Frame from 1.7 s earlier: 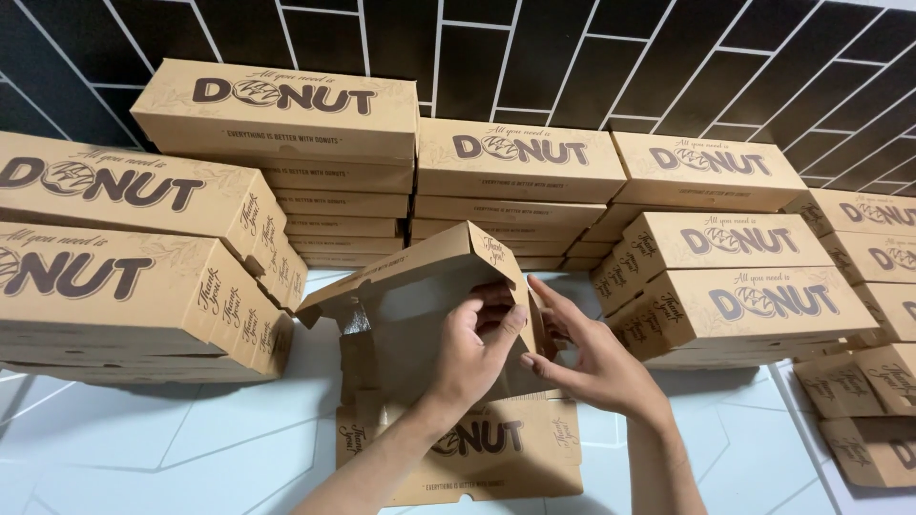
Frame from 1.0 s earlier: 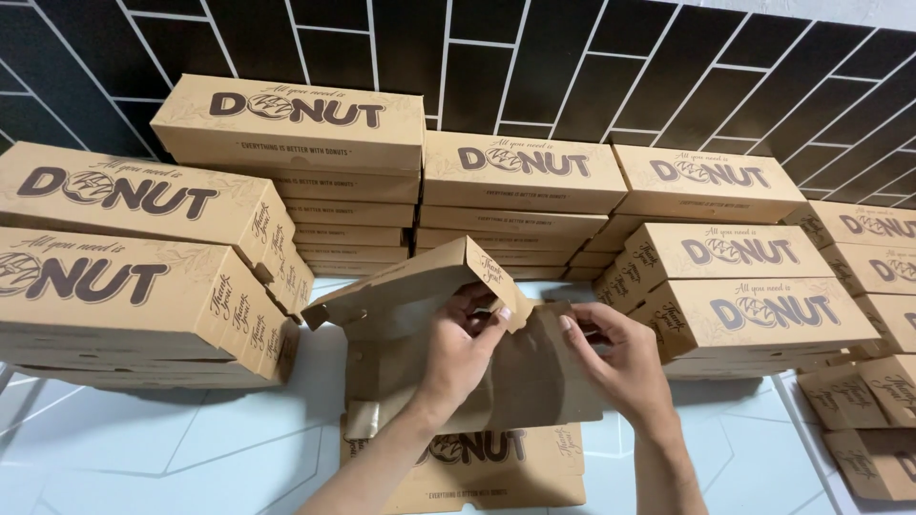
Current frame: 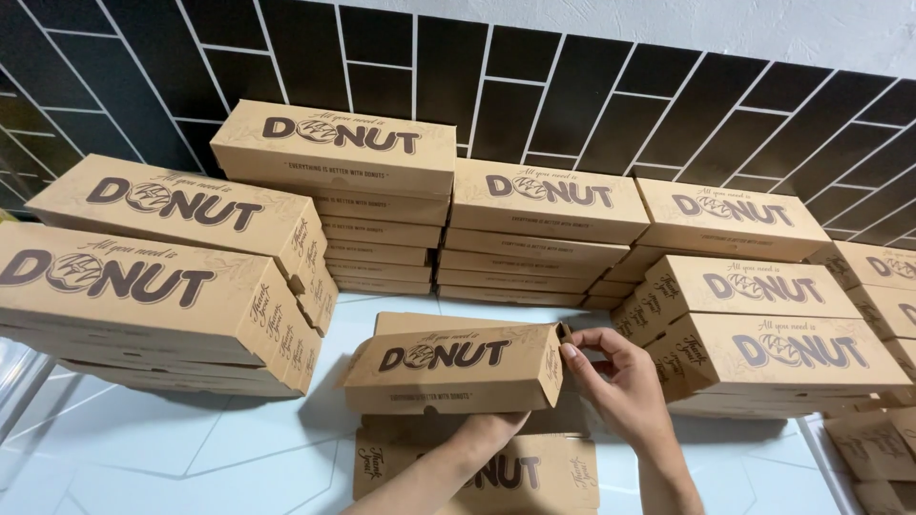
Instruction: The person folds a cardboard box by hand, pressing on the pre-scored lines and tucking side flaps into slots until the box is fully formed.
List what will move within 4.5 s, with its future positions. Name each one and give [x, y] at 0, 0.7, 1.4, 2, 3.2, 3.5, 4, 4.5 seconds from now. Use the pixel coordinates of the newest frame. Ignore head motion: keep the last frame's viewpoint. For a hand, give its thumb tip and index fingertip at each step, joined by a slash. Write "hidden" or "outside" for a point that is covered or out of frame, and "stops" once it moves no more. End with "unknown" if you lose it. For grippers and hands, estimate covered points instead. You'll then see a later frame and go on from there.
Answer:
brown cardboard donut box: [458, 369] [452, 368] [457, 360] [462, 352] [450, 347] [448, 346] [447, 347] [466, 351]
left hand: [510, 379]/[524, 370] [492, 398]/[504, 393] [545, 357]/[569, 366] [550, 345]/[540, 333] [554, 356]/[536, 331] [552, 355]/[537, 331] [552, 354]/[534, 323] [563, 360]/[564, 342]
right hand: [566, 350]/[562, 350] [565, 353]/[561, 341] [566, 346]/[570, 338] [560, 352]/[562, 339] [562, 356]/[554, 335] [560, 355]/[555, 339] [562, 356]/[554, 337] [566, 347]/[562, 310]

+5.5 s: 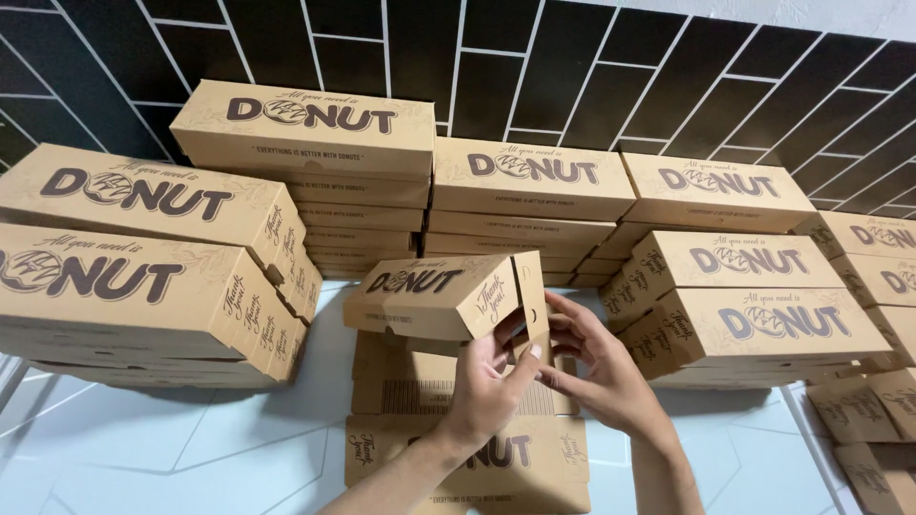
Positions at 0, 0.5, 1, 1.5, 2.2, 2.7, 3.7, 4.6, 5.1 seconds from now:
brown cardboard donut box: [451, 303] [462, 307] [461, 311] [461, 309] [459, 320] [456, 321] [460, 320] [460, 318] [465, 310]
left hand: [542, 347]/[544, 312] [565, 361]/[554, 315] [542, 332]/[528, 297] [546, 332]/[543, 301] [546, 336]/[532, 292] [546, 333]/[534, 292] [544, 344]/[526, 299] [544, 337]/[523, 294] [552, 342]/[542, 318]
right hand: [539, 368]/[543, 293] [557, 336]/[558, 283] [559, 341]/[554, 319] [564, 337]/[557, 320] [575, 331]/[556, 325] [562, 337]/[551, 325] [562, 347]/[552, 324] [558, 343]/[553, 327] [562, 328]/[565, 281]

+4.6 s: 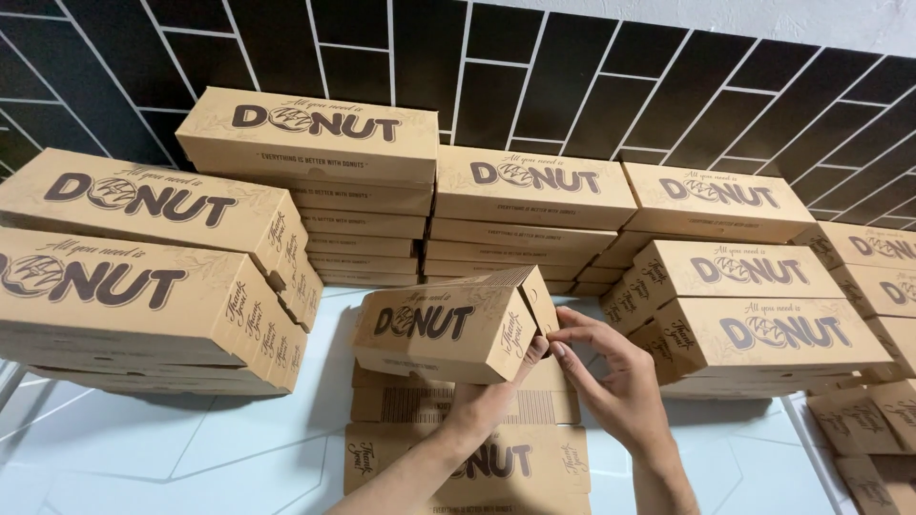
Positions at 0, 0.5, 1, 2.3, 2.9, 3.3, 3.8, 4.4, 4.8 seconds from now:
brown cardboard donut box: [458, 326] [463, 319] [473, 322] [513, 308] [499, 319] [473, 309] [482, 333] stops
left hand: [541, 346]/[520, 303] [549, 351]/[539, 327] [548, 362]/[553, 329] [398, 289]/[401, 270] [403, 265]/[405, 297] [415, 270]/[423, 282] [473, 331]/[483, 284] [477, 315]/[483, 299] [493, 325]/[493, 305]
right hand: [555, 352]/[550, 336] [559, 337]/[562, 290] [554, 346]/[559, 288] [610, 325]/[604, 277] [595, 311]/[601, 345] [572, 346]/[568, 365] [502, 324]/[502, 338] [499, 326]/[498, 315] [505, 326]/[507, 312]

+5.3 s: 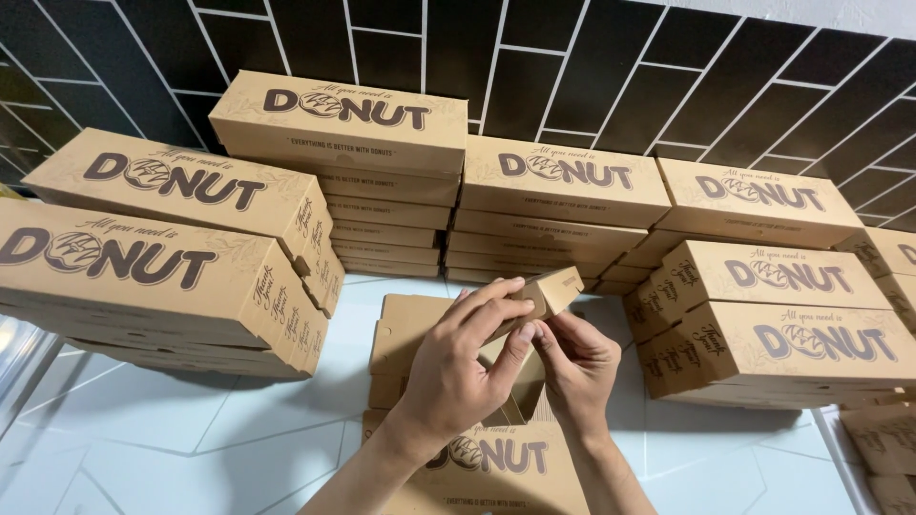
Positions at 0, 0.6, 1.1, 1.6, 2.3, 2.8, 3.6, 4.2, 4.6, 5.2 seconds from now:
brown cardboard donut box: [518, 340] [530, 340] [539, 354] [530, 360] [530, 357] [528, 361] [529, 358] [533, 356] [536, 356] [534, 349]
left hand: [530, 331]/[529, 308] [523, 335]/[534, 314] [521, 337]/[531, 327] [512, 331]/[518, 316] [519, 348]/[524, 316] [518, 347]/[524, 312] [514, 337]/[513, 321] [516, 340]/[518, 318] [533, 352]/[526, 323] [527, 342]/[531, 309]
right hand: [534, 328]/[537, 319] [537, 337]/[542, 329] [537, 338]/[543, 353] [534, 338]/[522, 346] [529, 340]/[522, 342] [537, 338]/[527, 340] [522, 342]/[520, 342] [524, 342]/[519, 334] [531, 340]/[535, 360] [544, 343]/[532, 306]

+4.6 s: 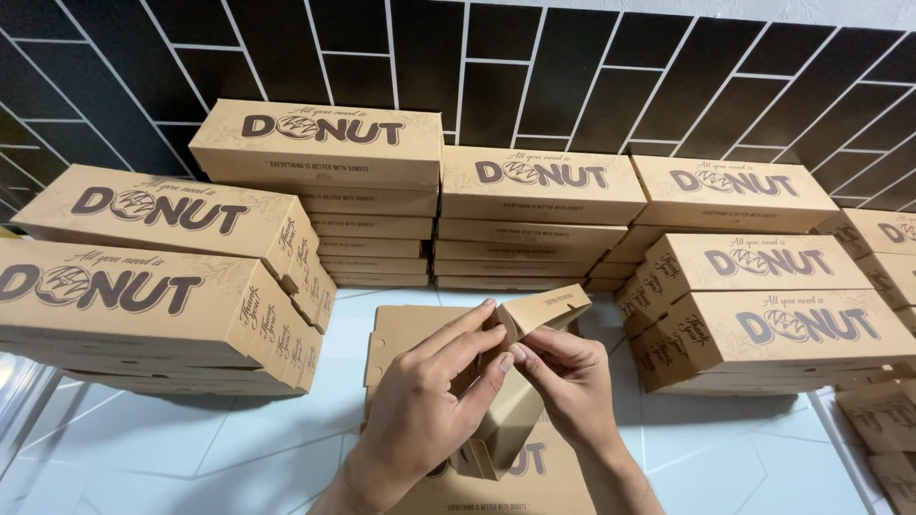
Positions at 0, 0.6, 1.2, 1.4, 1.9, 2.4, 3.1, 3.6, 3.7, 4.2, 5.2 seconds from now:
brown cardboard donut box: [515, 365] [514, 357] [515, 361] [512, 361] [529, 348] [539, 348] [546, 348] [537, 344] [539, 343] [537, 342] [550, 339]
left hand: [508, 361]/[502, 333] [503, 351]/[505, 319] [510, 366]/[521, 324] [505, 359]/[508, 320] [520, 378]/[492, 291] [487, 379]/[508, 303] [468, 393]/[517, 309] [448, 356]/[491, 334] [445, 361]/[492, 336] [482, 345]/[485, 315] [489, 337]/[488, 325]
right hand: [512, 349]/[517, 368] [524, 351]/[513, 314] [527, 349]/[510, 315] [527, 346]/[523, 360] [581, 317]/[573, 324] [511, 355]/[515, 325] [553, 341]/[542, 324] [554, 329]/[553, 336] [556, 327]/[558, 345] [542, 324]/[540, 321] [503, 353]/[503, 328]

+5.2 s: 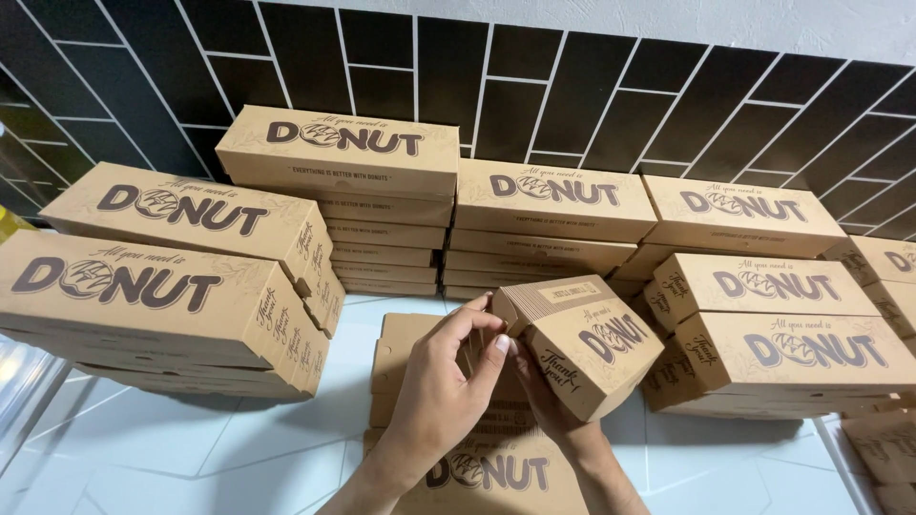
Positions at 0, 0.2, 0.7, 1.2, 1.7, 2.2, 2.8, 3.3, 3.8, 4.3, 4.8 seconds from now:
brown cardboard donut box: [561, 343] [561, 343] [557, 345] [555, 347] [554, 349] [558, 352] [561, 352] [552, 344] [527, 326] [540, 334] [534, 332]
left hand: [503, 338]/[501, 327] [504, 340]/[503, 329] [507, 344]/[506, 330] [508, 342]/[507, 324] [507, 350]/[501, 342] [500, 346]/[500, 316] [513, 349]/[505, 338] [520, 380]/[521, 299] [495, 353]/[487, 348] [497, 354]/[494, 356] [494, 353]/[496, 351]
right hand: [514, 357]/[515, 332] [513, 358]/[515, 338] [534, 367]/[523, 348] [517, 373]/[516, 338] [519, 383]/[514, 349] [515, 378]/[516, 343] [526, 383]/[516, 354] [549, 329]/[535, 331] [508, 360]/[501, 334] [518, 350]/[509, 355] [514, 356]/[506, 352]

